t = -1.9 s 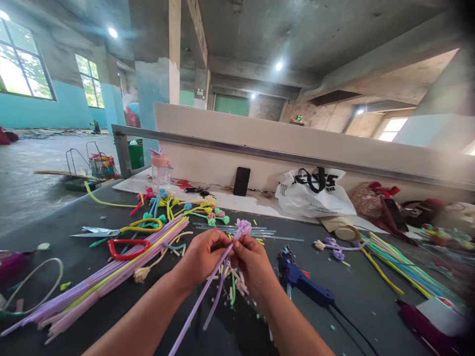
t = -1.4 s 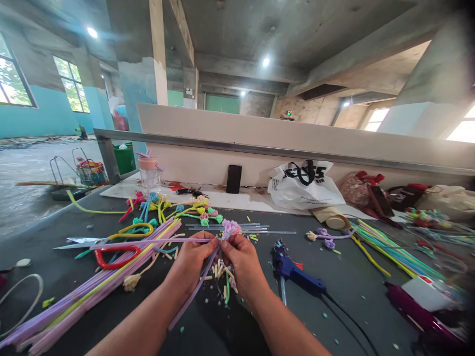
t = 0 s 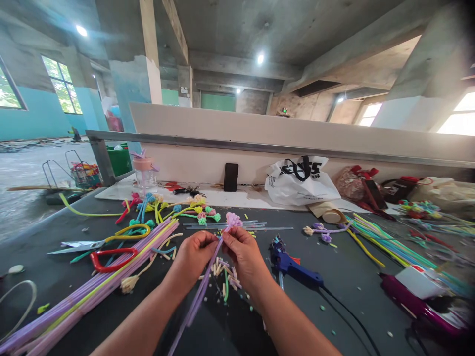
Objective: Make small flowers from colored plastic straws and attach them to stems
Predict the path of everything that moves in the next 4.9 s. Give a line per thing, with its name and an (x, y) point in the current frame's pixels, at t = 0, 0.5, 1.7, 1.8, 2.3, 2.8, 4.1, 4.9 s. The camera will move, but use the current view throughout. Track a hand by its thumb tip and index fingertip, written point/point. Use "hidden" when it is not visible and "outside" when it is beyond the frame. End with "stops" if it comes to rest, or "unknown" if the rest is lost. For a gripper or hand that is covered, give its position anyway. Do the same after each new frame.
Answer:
left hand: (222, 242)/(221, 246) (222, 239)/(218, 248) (217, 237)/(217, 237) (216, 237)/(216, 238) (220, 242)/(220, 238) (215, 238)/(217, 239) (213, 249)/(226, 240) (214, 238)/(219, 241)
right hand: (222, 234)/(225, 237) (221, 240)/(224, 243) (213, 243)/(217, 249) (212, 244)/(217, 251) (219, 239)/(221, 246) (217, 239)/(217, 244) (222, 239)/(225, 242) (222, 238)/(225, 244)

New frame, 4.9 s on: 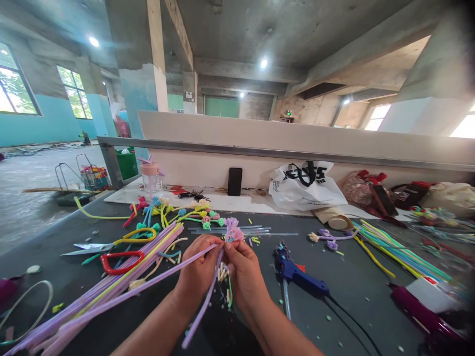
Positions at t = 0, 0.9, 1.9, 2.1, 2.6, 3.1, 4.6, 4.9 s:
purple and pink pipe-cleaner flower bunch: (226, 244) (227, 243) (233, 240) (231, 241) (223, 241) (220, 244) (217, 250) (218, 250)
left hand: (219, 244)/(223, 247) (222, 243)/(223, 248) (226, 251)/(231, 245) (225, 251)/(229, 247) (222, 247)/(223, 250) (219, 248)/(219, 253) (222, 249)/(217, 251) (218, 246)/(217, 247)
right hand: (226, 244)/(229, 250) (225, 243)/(225, 242) (232, 240)/(234, 242) (231, 242)/(233, 243) (226, 243)/(226, 235) (216, 252)/(219, 250) (220, 253)/(223, 262) (216, 254)/(221, 258)

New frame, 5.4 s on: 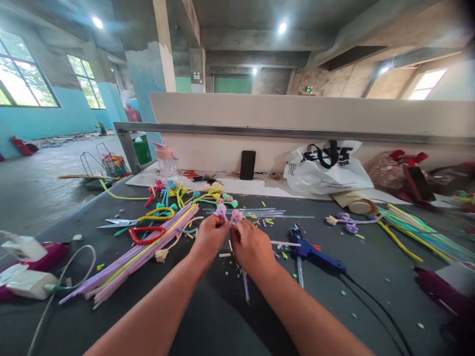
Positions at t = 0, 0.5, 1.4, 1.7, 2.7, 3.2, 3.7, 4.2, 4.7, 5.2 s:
purple and pink pipe-cleaner flower bunch: (229, 222) (237, 233) (234, 227) (238, 230) (231, 227) (237, 233) (233, 229) (231, 232) (239, 239) (234, 227)
left hand: (232, 222)/(229, 229) (240, 226)/(237, 225) (236, 218)/(233, 221) (240, 222)/(237, 225) (235, 219)/(231, 222) (238, 224)/(236, 225) (239, 222)/(234, 229) (233, 223)/(232, 225) (240, 228)/(238, 234) (238, 222)/(233, 228)
right hand: (234, 229)/(233, 235) (239, 236)/(233, 244) (236, 227)/(235, 238) (240, 235)/(238, 241) (236, 224)/(234, 235) (239, 237)/(239, 240) (236, 234)/(238, 242) (238, 233)/(232, 241) (242, 243)/(235, 252) (237, 234)/(240, 246)

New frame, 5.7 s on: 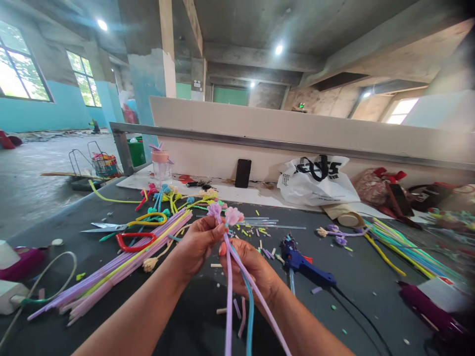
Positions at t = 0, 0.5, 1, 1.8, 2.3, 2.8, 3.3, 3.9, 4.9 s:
purple and pink pipe-cleaner flower bunch: (226, 239) (233, 244) (227, 237) (231, 246) (231, 247) (225, 236) (233, 235) (248, 238) (256, 229)
left hand: (231, 226)/(228, 229) (234, 230)/(229, 234) (234, 229)/(226, 235) (234, 234)/(231, 238) (234, 234)/(231, 235) (228, 223)/(224, 228) (229, 224)/(227, 229) (251, 239)/(248, 248) (264, 232)/(257, 237)
right hand: (231, 245)/(223, 252) (236, 249)/(233, 259) (227, 247)/(234, 258) (235, 256)/(228, 261) (232, 254)/(230, 267) (225, 238)/(227, 248) (232, 236)/(233, 239) (248, 231)/(247, 233) (256, 222)/(255, 228)

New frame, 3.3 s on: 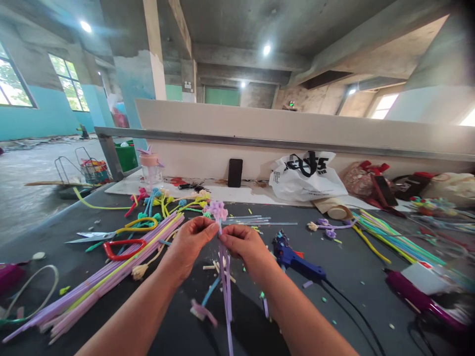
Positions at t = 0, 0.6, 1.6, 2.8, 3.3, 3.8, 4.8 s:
purple and pink pipe-cleaner flower bunch: (220, 235) (235, 237) (245, 228) (246, 242) (246, 230) (243, 221) (241, 233)
left hand: (216, 225)/(215, 230) (238, 239)/(236, 247) (253, 231)/(247, 236) (247, 251)/(245, 255) (243, 229)/(241, 229) (240, 233)/(242, 237) (244, 233)/(242, 239)
right hand: (219, 236)/(222, 239) (236, 230)/(235, 232) (245, 221)/(245, 227) (247, 232)/(244, 236) (249, 217)/(252, 227) (241, 220)/(245, 230) (239, 223)/(244, 232)

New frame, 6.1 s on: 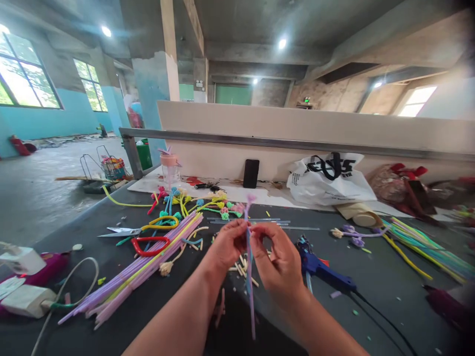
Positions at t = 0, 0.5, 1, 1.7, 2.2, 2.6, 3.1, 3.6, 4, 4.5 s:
purple and pink pipe-cleaner flower bunch: (248, 233) (249, 230) (249, 212) (250, 234) (233, 182) (229, 145) (252, 232) (245, 231) (245, 235) (248, 236)
cream pipe-cleaner flower with stem: (170, 264) (193, 230) (212, 202) (261, 228) (281, 222) (279, 221) (281, 221) (262, 233) (253, 235) (252, 233)
left hand: (249, 225)/(248, 227) (252, 230)/(251, 233) (247, 227)/(255, 234) (252, 233)/(251, 228) (239, 186)/(235, 182) (230, 152)/(231, 147) (256, 234)/(255, 234) (247, 233)/(247, 236) (248, 238)/(248, 238) (255, 243)/(253, 238)

